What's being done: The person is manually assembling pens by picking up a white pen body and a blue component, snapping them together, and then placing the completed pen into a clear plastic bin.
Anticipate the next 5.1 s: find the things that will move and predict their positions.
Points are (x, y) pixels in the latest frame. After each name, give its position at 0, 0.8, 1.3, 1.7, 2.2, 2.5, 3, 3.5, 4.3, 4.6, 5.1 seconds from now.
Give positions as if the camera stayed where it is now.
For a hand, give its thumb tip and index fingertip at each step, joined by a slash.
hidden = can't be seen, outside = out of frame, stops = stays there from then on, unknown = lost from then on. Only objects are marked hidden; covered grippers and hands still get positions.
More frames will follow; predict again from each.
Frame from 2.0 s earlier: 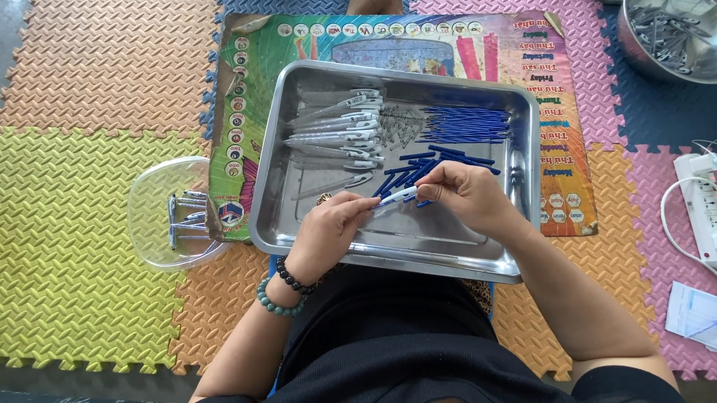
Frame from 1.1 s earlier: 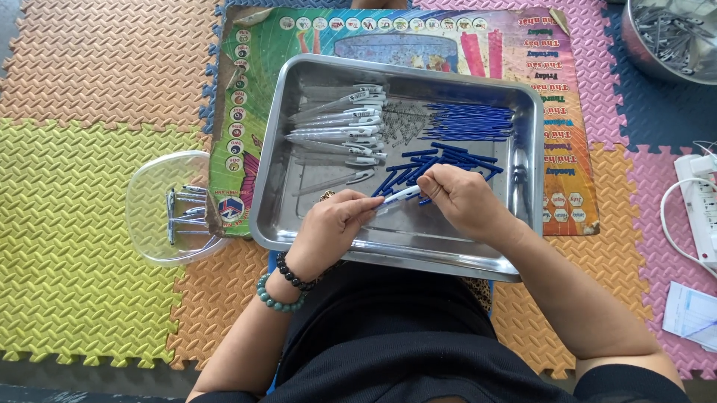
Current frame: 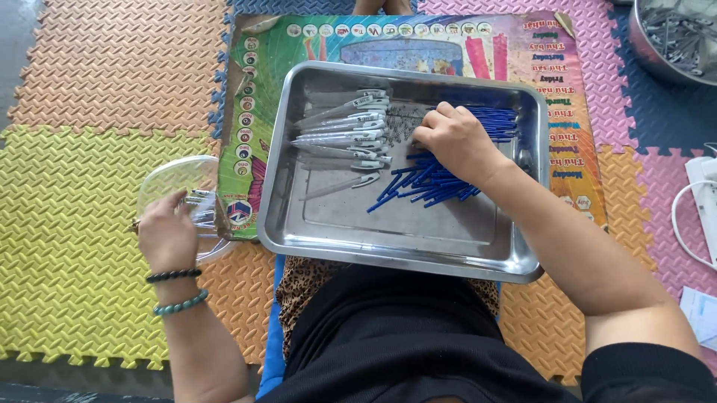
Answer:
assembled white and blue pen: (162, 213) (221, 244) (221, 244) (221, 244) (221, 244) (221, 244) (206, 255) (185, 262) (184, 208) hidden hidden
white pen body: (344, 187) (364, 182) (371, 193) (344, 192) (143, 239) (222, 264) hidden hidden (87, 212) (348, 174) (390, 200)
small metal spring: hidden (413, 155) (397, 162) (377, 163) hidden hidden hidden hidden hidden hidden hidden
thin blue ink refill: hidden hidden hidden hidden hidden hidden hidden hidden (484, 127) (536, 137) (464, 160)
left hand: (186, 206)/(185, 194) (353, 191)/(363, 183) (349, 204)/(363, 190) (321, 216)/(336, 198) (191, 225)/(174, 227) (234, 256)/(229, 264) (226, 243)/(229, 252) (212, 247)/(213, 259) (106, 215)/(109, 199) (351, 191)/(355, 176) (389, 212)/(394, 190)
right hand: (415, 135)/(421, 136) (419, 163)/(419, 152) (405, 163)/(410, 151) (386, 173)/(395, 159) (410, 190)/(405, 176) (478, 165)/(477, 154) (485, 146)/(481, 136) (460, 140)/(466, 136) (485, 133)/(486, 129) (519, 136)/(518, 130) (471, 156)/(483, 123)

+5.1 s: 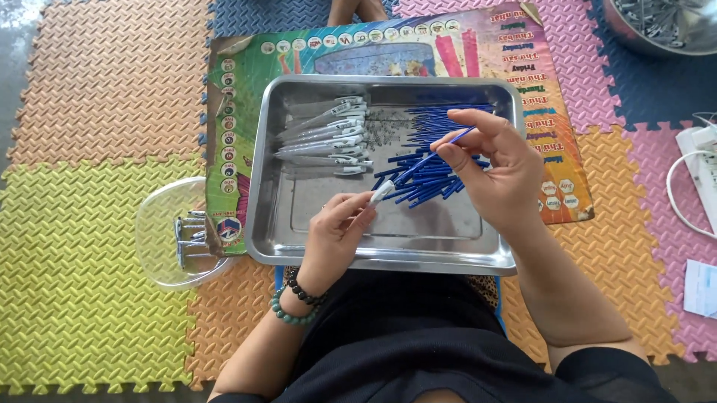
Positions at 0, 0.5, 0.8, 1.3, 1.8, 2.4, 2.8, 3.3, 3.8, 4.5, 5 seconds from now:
white pen body: (372, 200) (370, 199) (356, 190) (351, 189) (362, 191) (374, 197) stops
thin blue ink refill: (435, 153) (394, 173) hidden hidden hidden hidden hidden hidden hidden hidden hidden
blue pen plunger tube: hidden hidden hidden hidden (438, 155) (412, 167) (410, 165) (406, 163) (404, 170) (409, 166) (399, 172)
left hand: (372, 212)/(375, 190) (370, 210)/(373, 188) (357, 204)/(357, 180) (350, 197)/(352, 174) (360, 203)/(363, 178) (367, 210)/(374, 186) stops
right hand: (441, 149)/(448, 114) (407, 162)/(389, 143) (403, 150)/(405, 147) (451, 151)/(457, 147) (427, 155)/(420, 153) (415, 172)/(408, 161) (418, 165)/(414, 148) (413, 171)/(405, 135) (413, 174)/(405, 165) (412, 162)/(417, 151) (409, 166)/(402, 164)

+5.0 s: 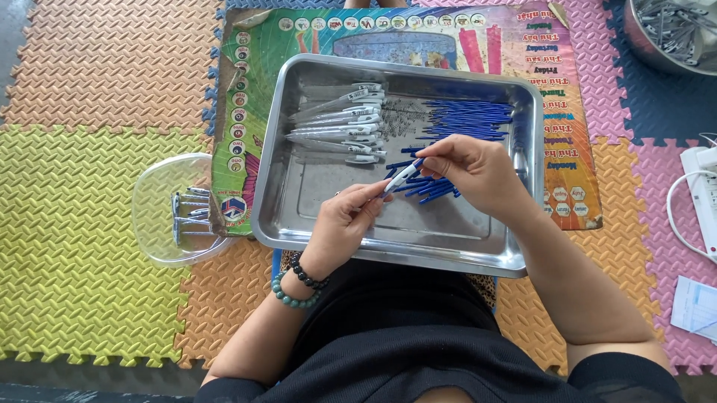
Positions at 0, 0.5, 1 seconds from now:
white pen body: (392, 186) (389, 186) (157, 187)
blue pen plunger tube: (418, 165) (414, 163) (160, 158)
left hand: (381, 200)/(390, 179) (379, 201)/(386, 182) (160, 197)/(154, 186)
right hand: (429, 159)/(422, 156) (422, 161)/(419, 162) (425, 139)/(424, 136)

